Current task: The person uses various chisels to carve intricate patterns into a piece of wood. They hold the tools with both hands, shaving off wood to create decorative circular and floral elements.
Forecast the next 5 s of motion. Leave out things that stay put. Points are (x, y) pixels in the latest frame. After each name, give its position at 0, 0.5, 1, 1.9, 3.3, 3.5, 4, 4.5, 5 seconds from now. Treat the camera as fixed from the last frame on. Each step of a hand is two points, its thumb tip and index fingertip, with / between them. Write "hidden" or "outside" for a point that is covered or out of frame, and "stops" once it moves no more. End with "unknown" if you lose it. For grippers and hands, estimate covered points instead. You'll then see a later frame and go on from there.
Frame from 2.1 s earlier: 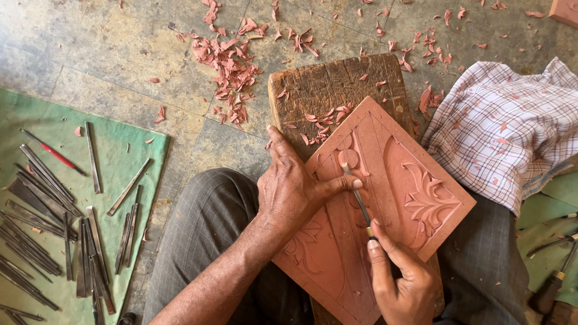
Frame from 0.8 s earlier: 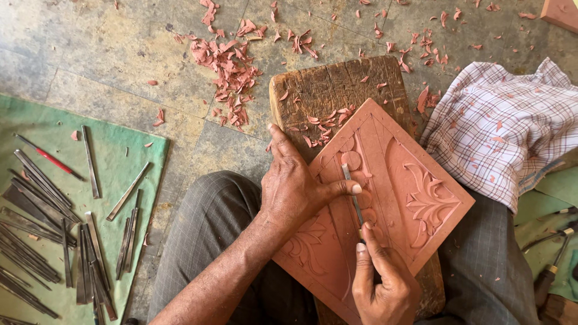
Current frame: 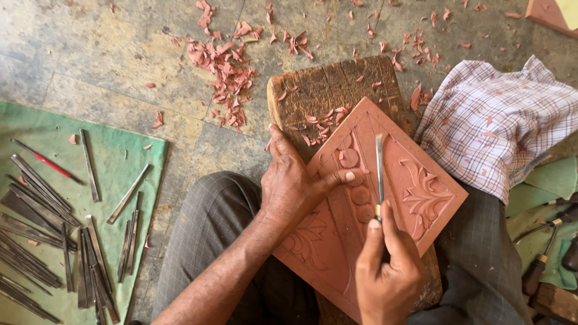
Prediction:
carving chisel with dark handle and brass ferrule: (379, 204) (353, 222) (346, 218) (341, 216) (351, 219) (350, 216) (350, 214) (352, 207) (355, 221)
left hand: (351, 178)/(268, 126) (354, 191)/(268, 124) (350, 183)/(266, 123) (346, 178)/(263, 123) (352, 185)/(268, 123) (354, 180)/(269, 121) (352, 177)/(268, 121) (350, 172)/(267, 124) (354, 187)/(265, 122)
right hand: (373, 227)/(384, 205) (352, 241)/(360, 219) (341, 238)/(351, 220) (335, 230)/(346, 209) (349, 236)/(357, 216) (349, 230)/(356, 211) (346, 229)/(354, 210) (350, 216)/(355, 199) (353, 237)/(360, 214)

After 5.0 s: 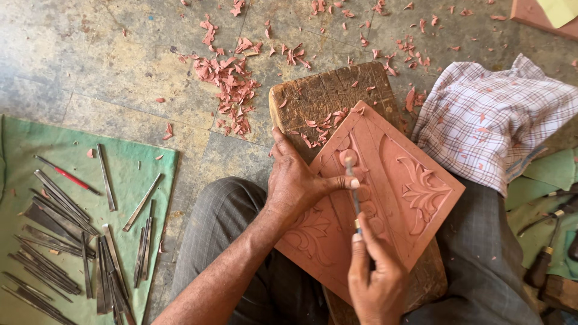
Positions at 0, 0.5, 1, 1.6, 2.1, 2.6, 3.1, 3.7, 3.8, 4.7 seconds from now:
carving chisel with dark handle and brass ferrule: (358, 220) (355, 216) (353, 212) (359, 203) (348, 213) (347, 209) (383, 200) (351, 216) (350, 212) (351, 203)
left hand: (355, 187)/(269, 130) (355, 184)/(271, 132) (354, 179)/(270, 131) (353, 171)/(267, 131) (353, 183)/(270, 129) (349, 177)/(270, 129) (352, 181)/(267, 127) (353, 181)/(274, 126) (352, 179)/(273, 128) (353, 170)/(273, 125)
right hand: (356, 236)/(362, 213) (355, 232)/(359, 213) (350, 226)/(356, 207) (361, 217)/(363, 199) (345, 230)/(350, 211) (344, 225)/(350, 207) (378, 226)/(386, 200) (351, 235)/(354, 216) (350, 229)/(354, 211) (350, 220)/(354, 203)

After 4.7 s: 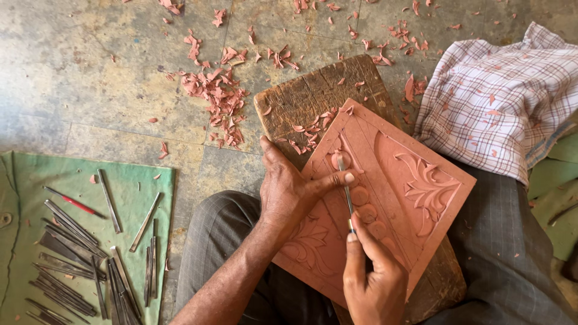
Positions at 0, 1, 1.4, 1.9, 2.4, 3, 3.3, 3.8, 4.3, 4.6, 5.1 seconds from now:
carving chisel with dark handle and brass ferrule: (352, 217) (355, 224) (348, 226) (349, 222) (353, 217) (374, 204) (352, 225) (352, 221) (372, 227) (355, 230) (355, 227)
left hand: (351, 181)/(262, 139) (348, 188)/(261, 140) (347, 188)/(260, 138) (346, 185)/(260, 141) (347, 182)/(258, 140) (349, 188)/(255, 141) (349, 190)/(260, 139) (348, 185)/(259, 140) (349, 200)/(255, 140) (351, 195)/(255, 140) (348, 192)/(257, 140)
right hand: (352, 237)/(356, 216) (359, 242)/(362, 221) (349, 244)/(353, 224) (350, 244)/(352, 222) (356, 239)/(359, 219) (385, 216)/(384, 193) (356, 241)/(360, 217) (354, 234)/(356, 212) (373, 249)/(375, 222) (359, 251)/(361, 227) (357, 250)/(358, 226)

